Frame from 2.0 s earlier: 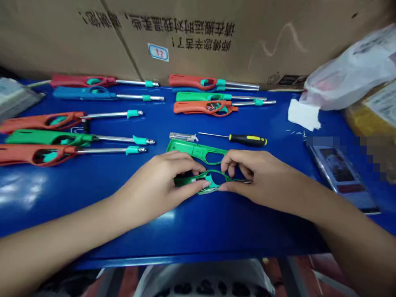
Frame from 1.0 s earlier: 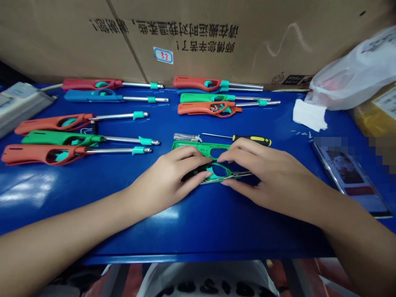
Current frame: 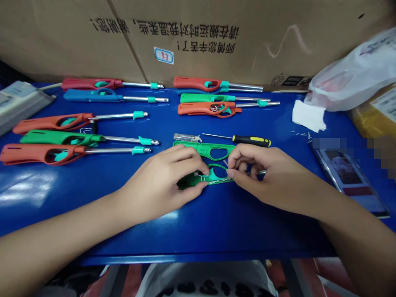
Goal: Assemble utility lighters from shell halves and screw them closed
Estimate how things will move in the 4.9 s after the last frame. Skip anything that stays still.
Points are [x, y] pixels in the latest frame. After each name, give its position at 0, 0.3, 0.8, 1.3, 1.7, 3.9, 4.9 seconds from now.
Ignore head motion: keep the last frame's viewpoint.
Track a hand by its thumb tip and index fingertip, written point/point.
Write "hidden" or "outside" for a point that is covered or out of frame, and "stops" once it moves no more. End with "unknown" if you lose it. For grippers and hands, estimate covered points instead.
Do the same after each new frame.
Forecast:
right hand: [234, 172]/[232, 172] [236, 173]/[235, 172] [240, 178]/[236, 182] [238, 178]/[230, 179] [237, 178]/[231, 181] unknown

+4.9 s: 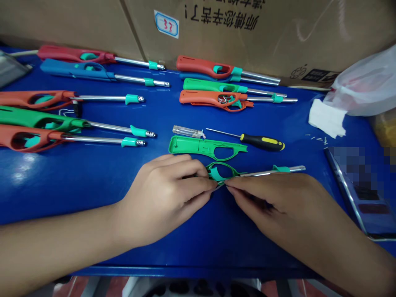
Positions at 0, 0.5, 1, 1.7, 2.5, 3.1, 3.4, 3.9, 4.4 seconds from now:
right hand: [238, 188]/[225, 191] [244, 180]/[234, 188] [239, 178]/[233, 184] [244, 182]/[232, 190] [248, 189]/[232, 186] [243, 187]/[230, 187] [242, 185]/[227, 186] [236, 190]/[223, 187] [235, 189]/[224, 190]

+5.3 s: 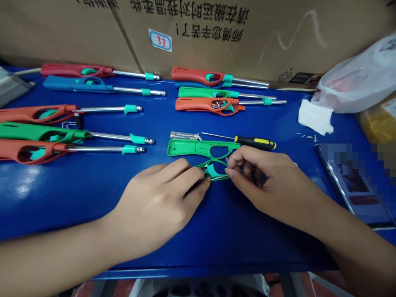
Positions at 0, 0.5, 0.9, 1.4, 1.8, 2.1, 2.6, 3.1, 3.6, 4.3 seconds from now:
left hand: [207, 189]/[206, 186] [204, 186]/[208, 184] [199, 180]/[204, 169] [202, 183]/[206, 168] [205, 187]/[214, 172] [203, 185]/[210, 174] [206, 186]/[213, 179] [205, 184]/[212, 175] [204, 185]/[211, 174] [177, 136]/[181, 131]
right hand: [232, 170]/[232, 174] [232, 170]/[233, 173] [235, 167]/[236, 170] [233, 167]/[237, 168] [230, 167]/[235, 170] [224, 169]/[236, 178] [223, 170]/[235, 179] [230, 171]/[235, 178] [230, 173]/[235, 178] [233, 179]/[231, 186]

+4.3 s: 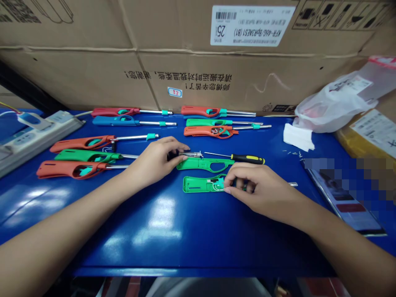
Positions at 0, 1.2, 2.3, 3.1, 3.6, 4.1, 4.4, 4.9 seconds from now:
open green lighter body with teal trigger and metal nozzle: [220, 184] [222, 176] stops
small clear gas tank: [190, 154] [203, 174] [207, 178] stops
left hand: [187, 155]/[189, 151] [206, 178]/[211, 169] [208, 181]/[218, 175] stops
right hand: [229, 187]/[228, 192] [226, 180]/[225, 184] [226, 182]/[222, 190] stops

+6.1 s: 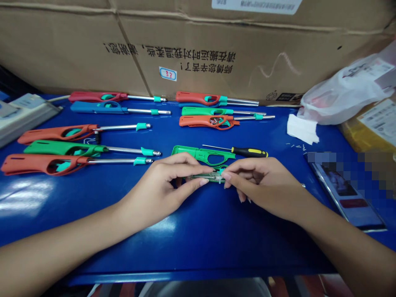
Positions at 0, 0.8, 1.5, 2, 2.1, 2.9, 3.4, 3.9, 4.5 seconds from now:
open green lighter body with teal trigger and metal nozzle: [222, 172] [220, 174] [221, 176] [218, 176] stops
small clear gas tank: [205, 177] [203, 175] [199, 175] [195, 177] [195, 177] [198, 178] [200, 179] [189, 178] [190, 176]
left hand: [206, 181]/[218, 171] [203, 178]/[215, 169] [198, 176]/[205, 175] [193, 182]/[199, 182] [193, 183]/[199, 182] [196, 186]/[207, 181] [195, 185]/[203, 184] [200, 182]/[204, 178] [196, 180]/[201, 176]
right hand: [223, 176]/[222, 184] [226, 175]/[224, 183] [235, 165]/[230, 170] [229, 180]/[228, 179] [229, 179]/[227, 179] [228, 179]/[225, 182] [229, 179]/[226, 181] [227, 179]/[225, 182] [229, 176]/[225, 184]

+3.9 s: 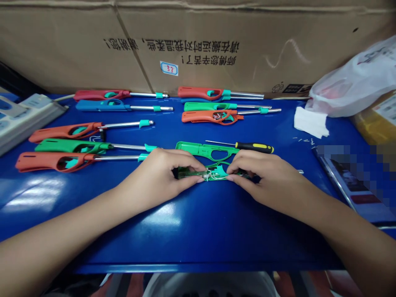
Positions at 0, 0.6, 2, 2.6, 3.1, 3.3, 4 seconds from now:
left hand: [204, 177]/[208, 173] [200, 175]/[205, 171] [206, 182]/[213, 175] [207, 182]/[217, 176] [209, 180]/[214, 168] [209, 182]/[218, 169] [211, 184]/[218, 174]
right hand: [232, 174]/[229, 177] [233, 171]/[230, 179] [242, 170]/[239, 176] [241, 170]/[241, 176] [229, 174]/[224, 174] [223, 179]/[218, 180] [227, 177]/[219, 183]

